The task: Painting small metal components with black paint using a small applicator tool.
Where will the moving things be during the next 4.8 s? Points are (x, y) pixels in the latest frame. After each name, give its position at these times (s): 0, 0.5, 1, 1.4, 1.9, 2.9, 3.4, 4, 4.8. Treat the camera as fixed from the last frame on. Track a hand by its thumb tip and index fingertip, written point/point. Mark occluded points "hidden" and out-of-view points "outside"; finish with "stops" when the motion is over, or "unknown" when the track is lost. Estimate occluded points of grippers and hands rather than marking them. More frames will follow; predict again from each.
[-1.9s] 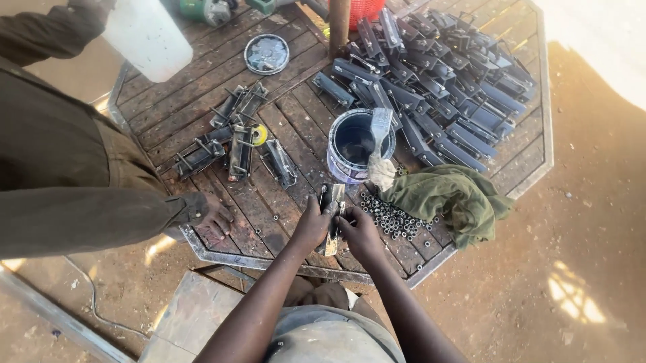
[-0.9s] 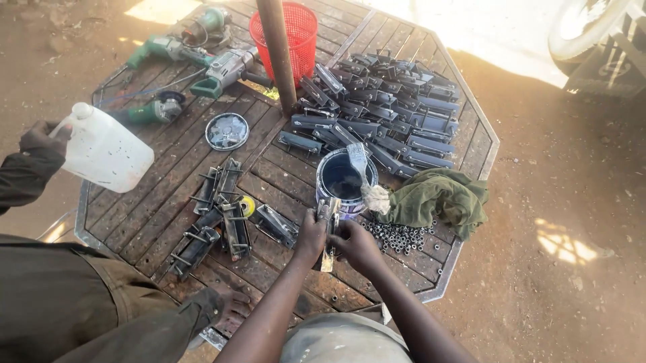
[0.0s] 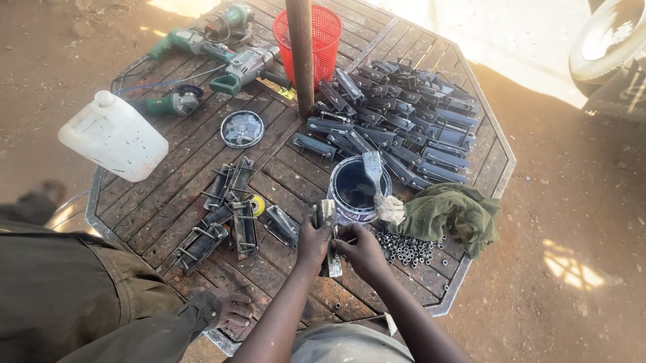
metal angle bracket with holes: (329, 237) (313, 240) (302, 243) (330, 238) (303, 246) (340, 232) (349, 216) (331, 222) (296, 199)
thin metal strip with two bolts: (335, 234) (331, 243) (344, 248) (336, 245) (326, 241) (324, 276) stops
paintbrush with rag-wrapped handle: (380, 189) (380, 189) (380, 189) (380, 189) (380, 189) (380, 189) (380, 189) (378, 184) (392, 162)
left hand: (336, 212)/(326, 220) (308, 220)/(310, 226) (288, 223)/(288, 224) (324, 234)/(325, 233) (293, 238)/(294, 236) (338, 260)/(316, 244) (318, 247)/(313, 248) (310, 232)/(313, 234) (278, 225)/(282, 218)
right hand: (331, 242)/(337, 236) (327, 253)/(331, 250) (340, 251)/(342, 246) (331, 253)/(337, 247) (326, 263)/(327, 256) (357, 218)/(355, 218) (369, 207)/(369, 207) (375, 192)/(387, 201) (407, 156)/(411, 152)

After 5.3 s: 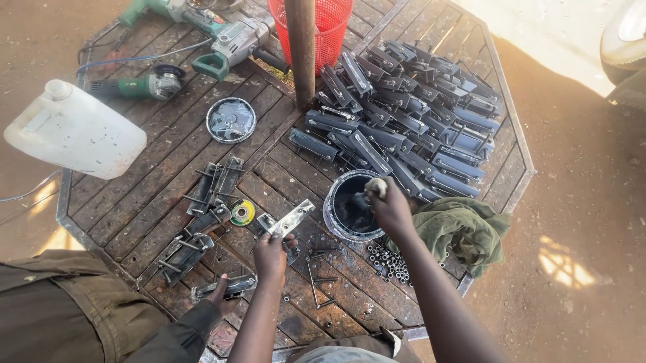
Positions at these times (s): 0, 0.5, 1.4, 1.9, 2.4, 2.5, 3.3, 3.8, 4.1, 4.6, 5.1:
metal angle bracket with holes: (290, 221) (295, 232) (297, 230) (289, 229) (295, 208) (303, 206) (321, 208) (329, 212) (327, 212) (335, 213) (336, 213)
paintbrush with rag-wrapped handle: (372, 194) (355, 194) (371, 192) (395, 206) (399, 204) (404, 205) (406, 208) (386, 204) (382, 201) (405, 203) (418, 205)
left hand: (278, 232)/(284, 232) (286, 243)/(293, 247) (293, 239)/(295, 249) (276, 236)/(283, 241) (273, 221)/(280, 223) (279, 218)/(287, 223) (295, 216)/(302, 224) (319, 211)/(326, 219) (312, 212)/(319, 218) stops
right hand: (365, 195)/(371, 184) (353, 197)/(355, 187) (367, 188)/(371, 193) (406, 192)/(405, 193) (416, 194)/(413, 194) (425, 198)/(416, 201) (423, 201)/(408, 198) (384, 198)/(385, 191) (378, 196)/(381, 190) (402, 198)/(405, 193) (416, 200)/(419, 194)

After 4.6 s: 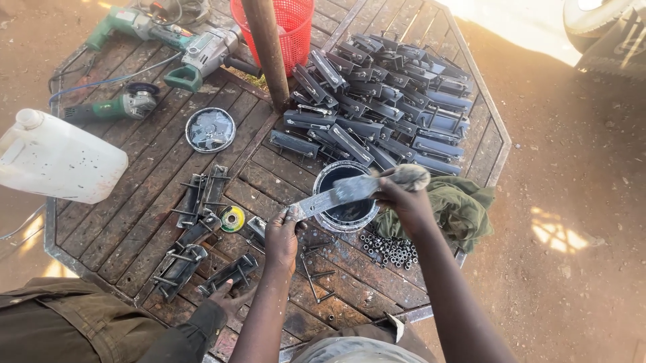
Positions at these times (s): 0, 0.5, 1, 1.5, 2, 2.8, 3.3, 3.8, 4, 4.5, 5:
metal angle bracket with holes: (319, 204) (319, 203) (328, 199) (327, 194) (341, 198) (342, 209) (345, 213) (342, 206) (345, 207) (342, 206) (337, 206)
paintbrush with rag-wrapped handle: (382, 183) (394, 183) (406, 179) (366, 206) (420, 184) (389, 186) (351, 185) (412, 186) (426, 179) (409, 180) (400, 204)
left hand: (294, 207)/(303, 213) (295, 207)/(303, 213) (299, 204)/(309, 214) (303, 207)/(311, 212) (315, 201)/(325, 210) (319, 218)/(323, 216) (331, 223)/(332, 216) (318, 215)/(322, 213) (318, 217)/(323, 214) (315, 220)/(320, 213) (308, 221)/(312, 215)
right hand: (379, 180)/(382, 175) (394, 179)/(397, 174) (401, 177)/(406, 171) (357, 211)/(357, 198) (423, 188)/(426, 180) (388, 179)/(395, 179) (345, 184)/(344, 182) (412, 182)/(415, 178) (427, 177)/(432, 173) (412, 177)/(411, 180) (393, 217)/(386, 201)

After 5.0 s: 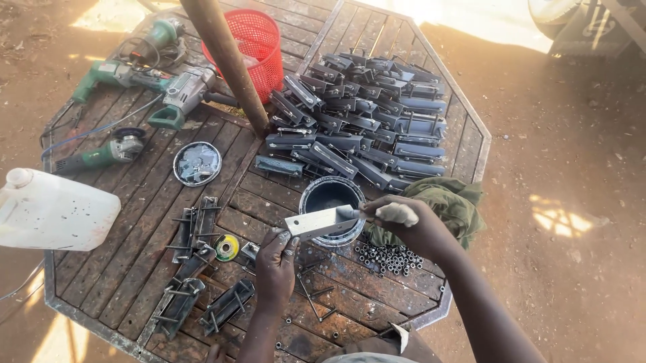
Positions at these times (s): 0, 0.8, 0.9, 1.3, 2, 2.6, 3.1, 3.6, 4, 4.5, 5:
metal angle bracket with holes: (321, 222) (346, 229) (350, 230) (347, 223) (325, 215) (333, 218) (332, 208) (337, 215) (334, 218) (310, 230) (256, 228)
paintbrush with rag-wrapped handle: (378, 213) (353, 195) (358, 198) (367, 193) (421, 184) (415, 185) (421, 193) (432, 190) (456, 194) (433, 211) (417, 204)
left hand: (294, 240)/(297, 233) (321, 242)/(327, 238) (316, 243)/(323, 237) (317, 233)/(321, 225) (293, 230)/(303, 228) (301, 227)/(309, 232) (303, 230)/(304, 232) (305, 229)/(311, 231) (307, 231)/(312, 229) (283, 251)/(283, 243) (247, 238)/(251, 230)
right hand: (372, 226)/(363, 211) (351, 192)/(346, 188) (358, 194)/(352, 193) (366, 186)/(365, 184) (422, 181)/(425, 180) (415, 185)/(415, 178) (419, 197)/(419, 184) (432, 190)/(432, 181) (458, 191)/(458, 186) (434, 209)/(434, 198) (420, 201)/(420, 197)

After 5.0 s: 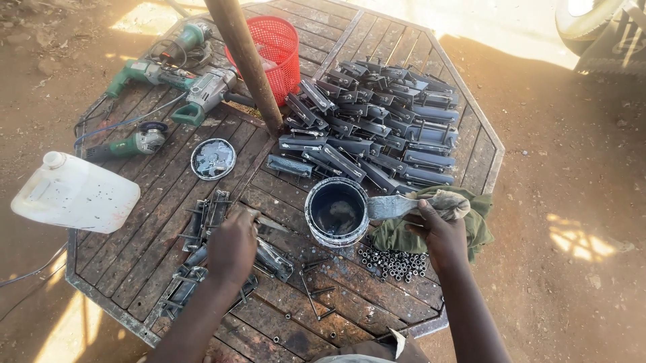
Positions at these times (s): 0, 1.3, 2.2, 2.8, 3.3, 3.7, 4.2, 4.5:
metal angle bracket with holes: (262, 220) (283, 210) (333, 204) (354, 198) (354, 199) (357, 195) (345, 189) (346, 195)
paintbrush with rag-wrapped handle: (418, 206) (346, 192) (362, 193) (417, 166) (422, 172) (397, 190) (372, 198) (371, 199)
left hand: (253, 229)/(258, 222) (257, 230)/(263, 243) (308, 225)/(310, 231) (324, 214)/(324, 217) (323, 212)/(323, 216) (323, 210)/(325, 216) (316, 207)/(317, 214) (317, 209)/(318, 215)
right hand: (421, 202)/(421, 199) (344, 190)/(350, 192) (360, 189)/(361, 190) (419, 160)/(420, 162) (426, 168)/(428, 169) (397, 184)/(397, 187) (370, 193)/(371, 194) (371, 193)/(372, 196)

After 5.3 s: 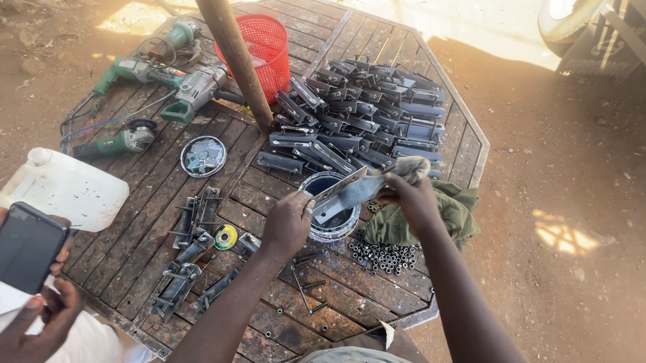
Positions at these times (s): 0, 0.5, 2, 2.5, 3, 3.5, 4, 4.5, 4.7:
metal angle bracket with holes: (338, 196) (329, 197) (343, 192) (341, 197) (349, 193) (344, 201) (352, 201) (349, 221) (351, 245)
paintbrush with rag-wrapped handle: (386, 180) (373, 178) (392, 172) (375, 183) (436, 162) (442, 170) (438, 164) (458, 167) (463, 176)
left hand: (308, 202)/(311, 206) (302, 195)/(307, 197) (311, 189)/(321, 193) (314, 192)/(325, 195) (310, 191)/(319, 198) (305, 197)/(313, 200) (322, 198)/(323, 192) (317, 209)/(317, 215) (323, 231)/(321, 231)
right hand: (388, 179)/(389, 175) (375, 181)/(372, 169) (391, 172)/(389, 163) (370, 183)/(368, 174) (439, 160)/(444, 154) (445, 168)/(449, 165) (440, 160)/(443, 156) (466, 165)/(458, 165) (471, 173)/(468, 170)

